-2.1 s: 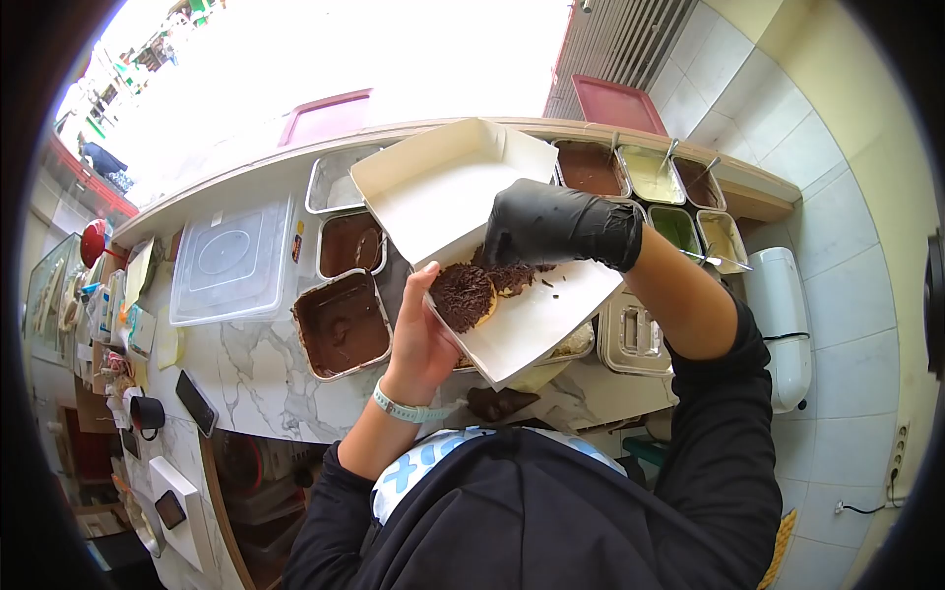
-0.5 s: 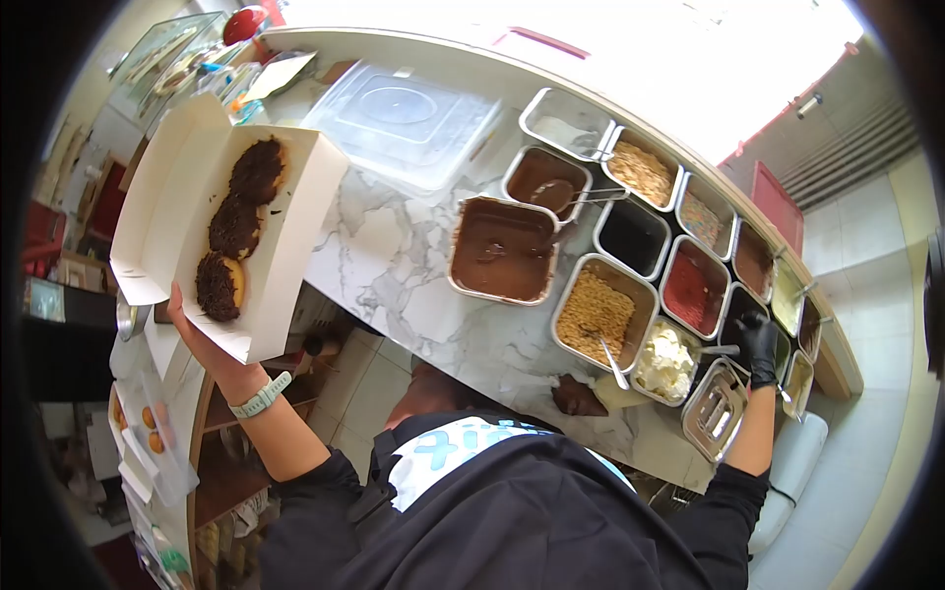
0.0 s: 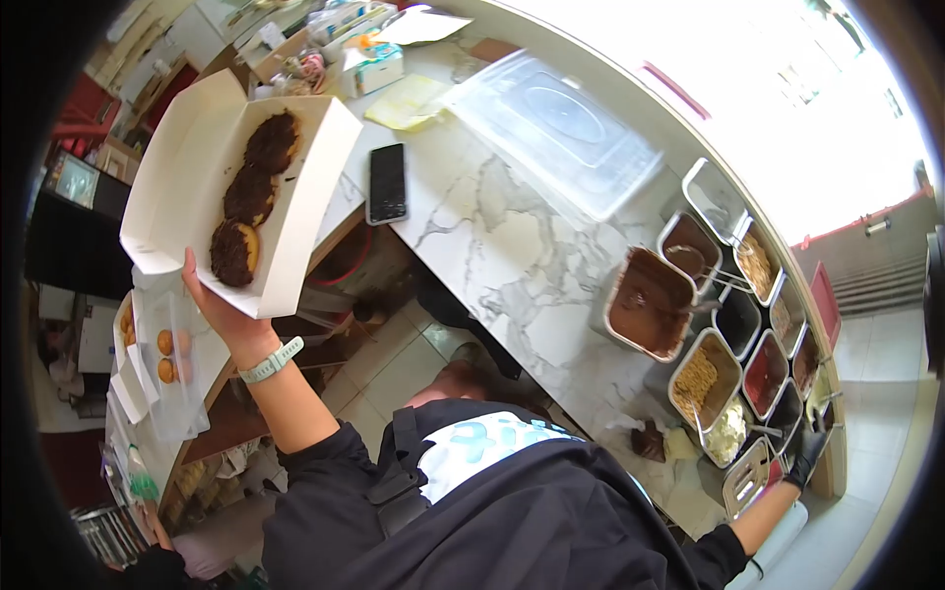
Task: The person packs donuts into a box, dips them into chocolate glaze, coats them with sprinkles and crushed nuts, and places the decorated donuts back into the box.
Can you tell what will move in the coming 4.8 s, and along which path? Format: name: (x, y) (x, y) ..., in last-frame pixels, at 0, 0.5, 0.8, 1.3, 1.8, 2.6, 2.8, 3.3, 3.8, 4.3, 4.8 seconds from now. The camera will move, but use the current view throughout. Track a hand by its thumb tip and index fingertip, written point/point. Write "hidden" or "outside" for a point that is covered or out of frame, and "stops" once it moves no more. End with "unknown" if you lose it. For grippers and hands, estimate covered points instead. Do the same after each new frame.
white cardboard donut box: (236, 192) (140, 259) (121, 329) (121, 325) (122, 322) (127, 234) (166, 169) (532, 393) (650, 562) outside outside
left hand: (189, 252)/(213, 214) (121, 309)/(130, 282) (117, 377)/(120, 349) unknown
right hand: (806, 419)/(812, 409) (603, 269)/(596, 247) (471, 201)/(466, 188) (475, 219)/(475, 209) (467, 223)/(464, 216) (502, 381)/(498, 375) (519, 415)/(515, 409) (504, 531)/(505, 524) outside outside outside

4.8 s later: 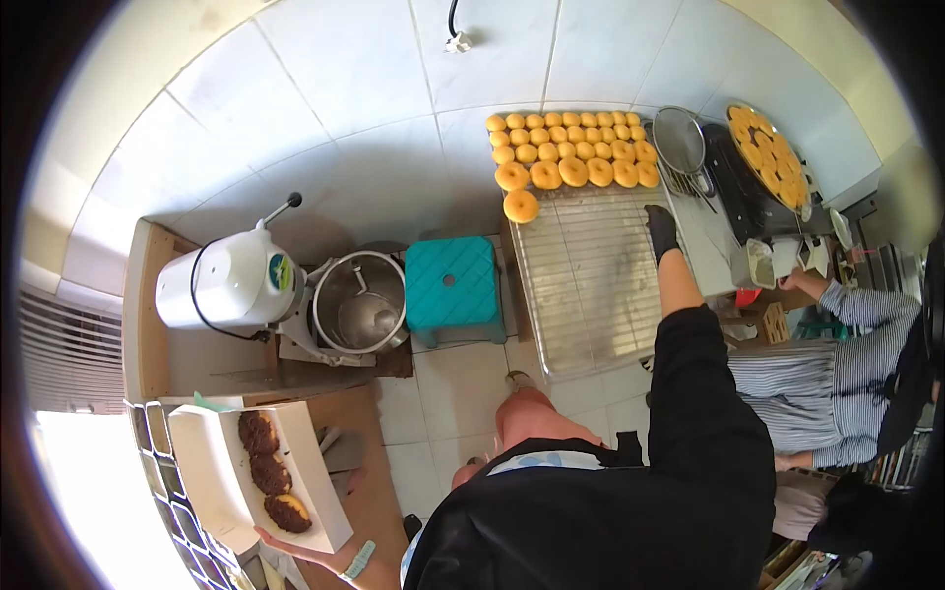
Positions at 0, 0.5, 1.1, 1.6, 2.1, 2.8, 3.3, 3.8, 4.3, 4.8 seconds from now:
white cardboard donut box: (258, 475) (274, 406) (279, 410) (285, 428) (276, 466) outside outside outside outside outside
plain ring donut: (648, 176) (648, 176) (648, 176) (646, 176) (653, 178) (401, 410) outside outside outside outside
plain ring donut: (623, 152) (623, 152) (620, 150) (650, 170) (654, 168) (416, 414) outside outside outside outside
plain ring donut: (645, 152) (642, 149) (623, 148) (655, 166) (653, 157) (431, 371) outside outside outside outside
left hand: (257, 511)/(255, 486) (285, 424)/(280, 418) (294, 434)/(287, 426) (299, 444)/(293, 434) (285, 544)/(282, 497) outside outside outside outside outside
right hand: (643, 208)/(644, 205) (639, 157)/(649, 140) (616, 143)/(627, 147) (656, 160)/(655, 160) (658, 170)/(653, 155) (413, 390)/(407, 388) outside outside outside outside

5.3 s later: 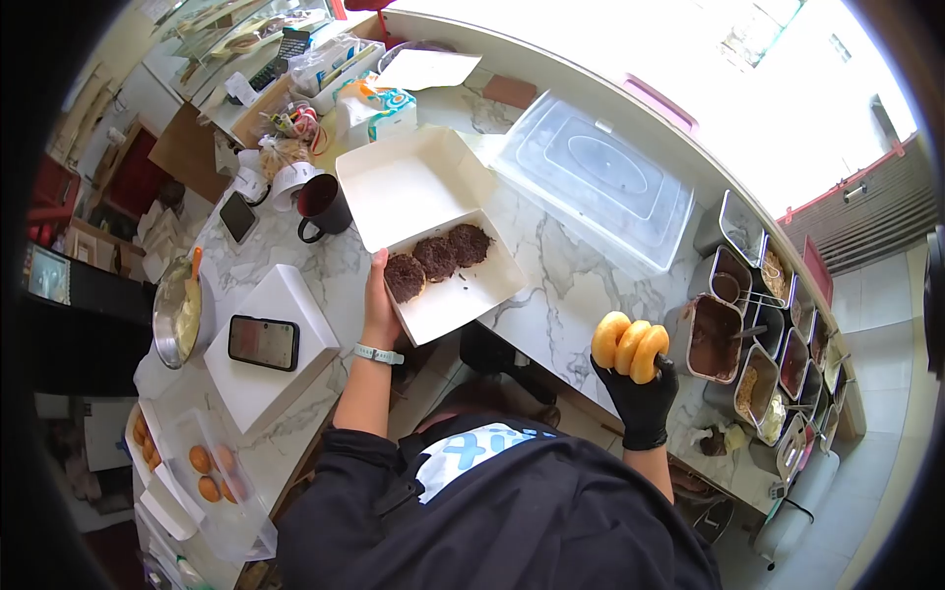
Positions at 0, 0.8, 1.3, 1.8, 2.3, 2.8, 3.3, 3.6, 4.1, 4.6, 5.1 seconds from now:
white cardboard donut box: (428, 233) (434, 213) (434, 213) (434, 213) (434, 213) (434, 213) (434, 213) (434, 213) (426, 225) stops
clear plastic lid: (601, 174) (601, 174) (611, 164) (562, 48) (544, 63) (610, 104) (647, 127) (619, 140) (671, 105) (687, 107) (627, 143)
plain ring donut: (610, 341) (630, 351) (617, 330) (574, 186) (569, 194) stops
plain ring donut: (631, 347) (647, 360) (634, 336) (579, 184) (602, 205) (602, 215) stops
plain ring donut: (650, 354) (665, 368) (657, 341) (587, 180) (611, 200) (621, 200) (631, 201) stops
left hand: (381, 252)/(409, 247) (511, 229)/(503, 205) (584, 165)/(589, 161) (566, 35)/(557, 23) (490, 29)/(478, 16) (533, 74)/(521, 63) (354, 141)/(344, 130) (361, 199)/(337, 189) (370, 229)/(350, 226) (360, 230)/(337, 222) (451, 342)/(463, 335)
right hand: (665, 362)/(636, 335) (683, 372)/(659, 346) (683, 343)/(664, 320) (596, 171)/(594, 168) (615, 188)/(621, 180) (730, 80)/(748, 88) (688, 99)/(712, 102) (693, 113)/(732, 115) (710, 120)/(737, 114) (703, 107)/(734, 111) (721, 112)/(749, 117)

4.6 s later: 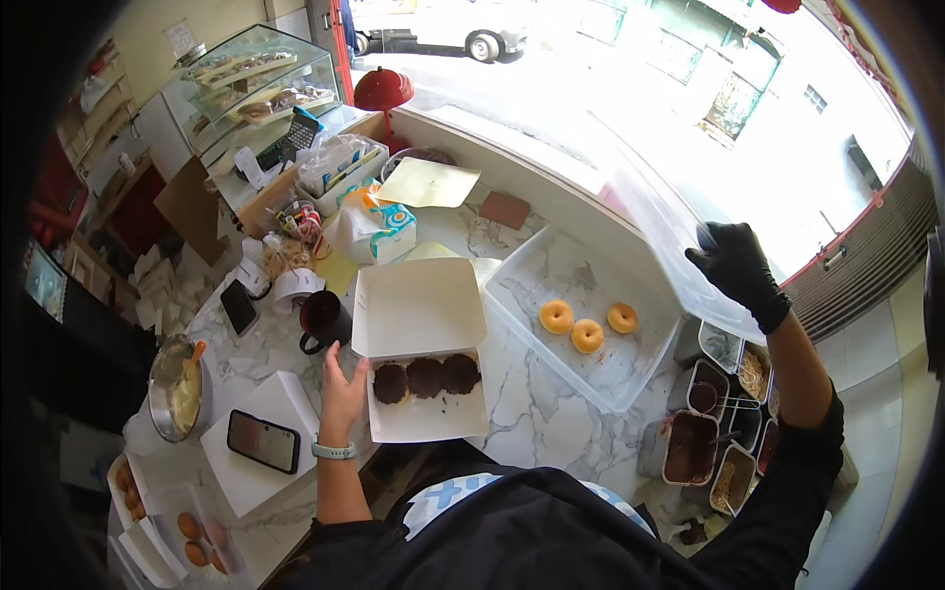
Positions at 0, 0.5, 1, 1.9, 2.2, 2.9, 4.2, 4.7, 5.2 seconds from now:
clear plastic lid: (672, 236) (618, 279) (669, 242) (669, 227) (650, 234) (663, 222) (608, 271) (702, 238) (590, 284)
left hand: (363, 359)/(340, 345) (446, 470)/(456, 462) (438, 519)/(455, 494) (443, 513)/(465, 493) (445, 505)/(468, 486) (441, 503)/(466, 476) (474, 504)/(507, 509) (496, 482)/(508, 471) (471, 493)/(494, 481)
right hand: (687, 260)/(715, 260) (702, 268)/(729, 268) (696, 272)/(727, 270) (704, 257)/(726, 266) (699, 258)/(725, 261) (705, 244)/(729, 249) (710, 237)/(719, 243) (731, 234)/(739, 239) (697, 274)/(719, 275)

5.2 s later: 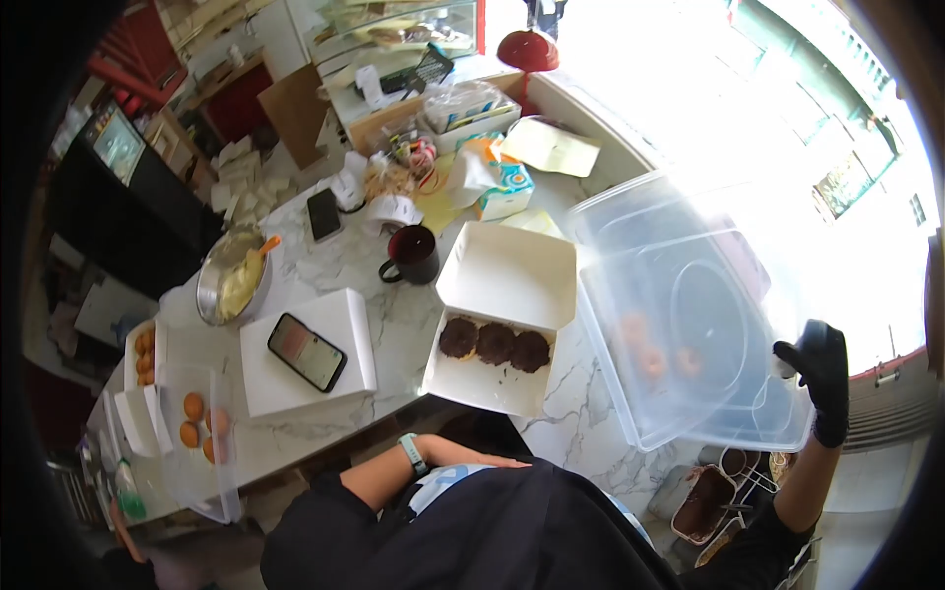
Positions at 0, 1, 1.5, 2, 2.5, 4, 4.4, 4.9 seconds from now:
clear plastic lid: (694, 313) (706, 301) (785, 309) (743, 326) (795, 343) (732, 331) (776, 350) (736, 332)
left hand: (501, 473)/(524, 468) (527, 459)/(546, 450) (609, 405)/(595, 390) (627, 405)/(607, 356) (618, 408)/(602, 352) (607, 407)/(597, 349) stops
right hand: (788, 342)/(805, 351) (784, 334)/(807, 344) (788, 334)/(806, 342) (805, 345)/(824, 359) (802, 367)/(832, 372) (812, 368)/(834, 377) (813, 361)/(831, 374) (803, 377)/(821, 390)

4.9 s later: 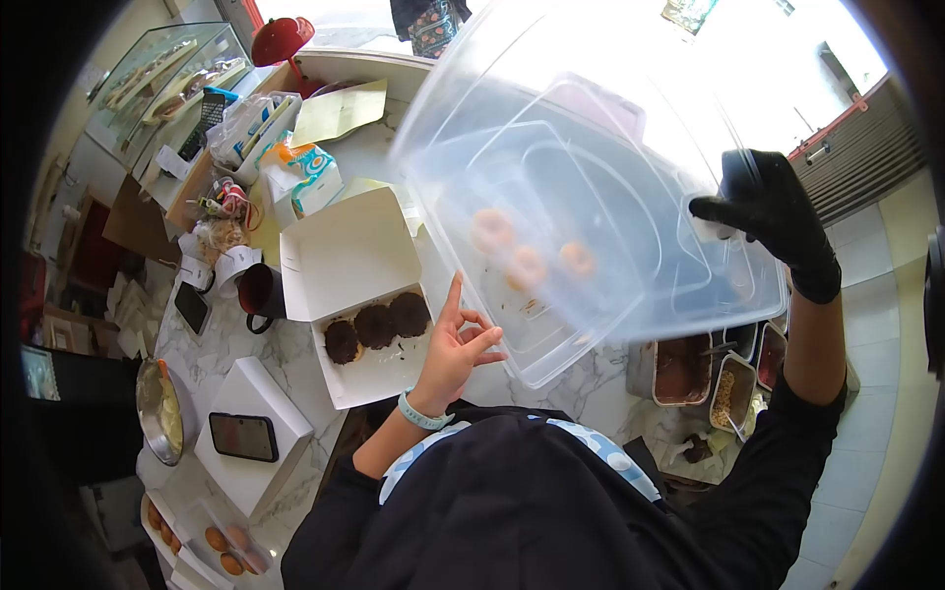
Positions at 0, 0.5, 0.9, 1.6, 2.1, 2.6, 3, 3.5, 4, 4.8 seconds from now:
clear plastic lid: (583, 184) (679, 167) (680, 152) (657, 136) (210, 298) (122, 414) (125, 411) (180, 516) (168, 476) (174, 490)
left hand: (497, 333)/(460, 279) (500, 336)/(462, 282) (498, 332)/(462, 286) (447, 345)/(451, 310) (159, 412)/(170, 369) (152, 512)/(154, 489) (162, 507)/(164, 488) (176, 460)/(197, 451) (188, 406)/(225, 419) (191, 409)/(228, 420)
right hand: (706, 194)/(739, 200) (710, 173)/(740, 166) (703, 177)/(743, 179) (715, 143)/(745, 154) (316, 171)/(300, 166) (360, 349)/(358, 325) (351, 346)/(349, 325) (347, 347)/(348, 317) (348, 341)/(344, 321) (349, 344)/(344, 328)

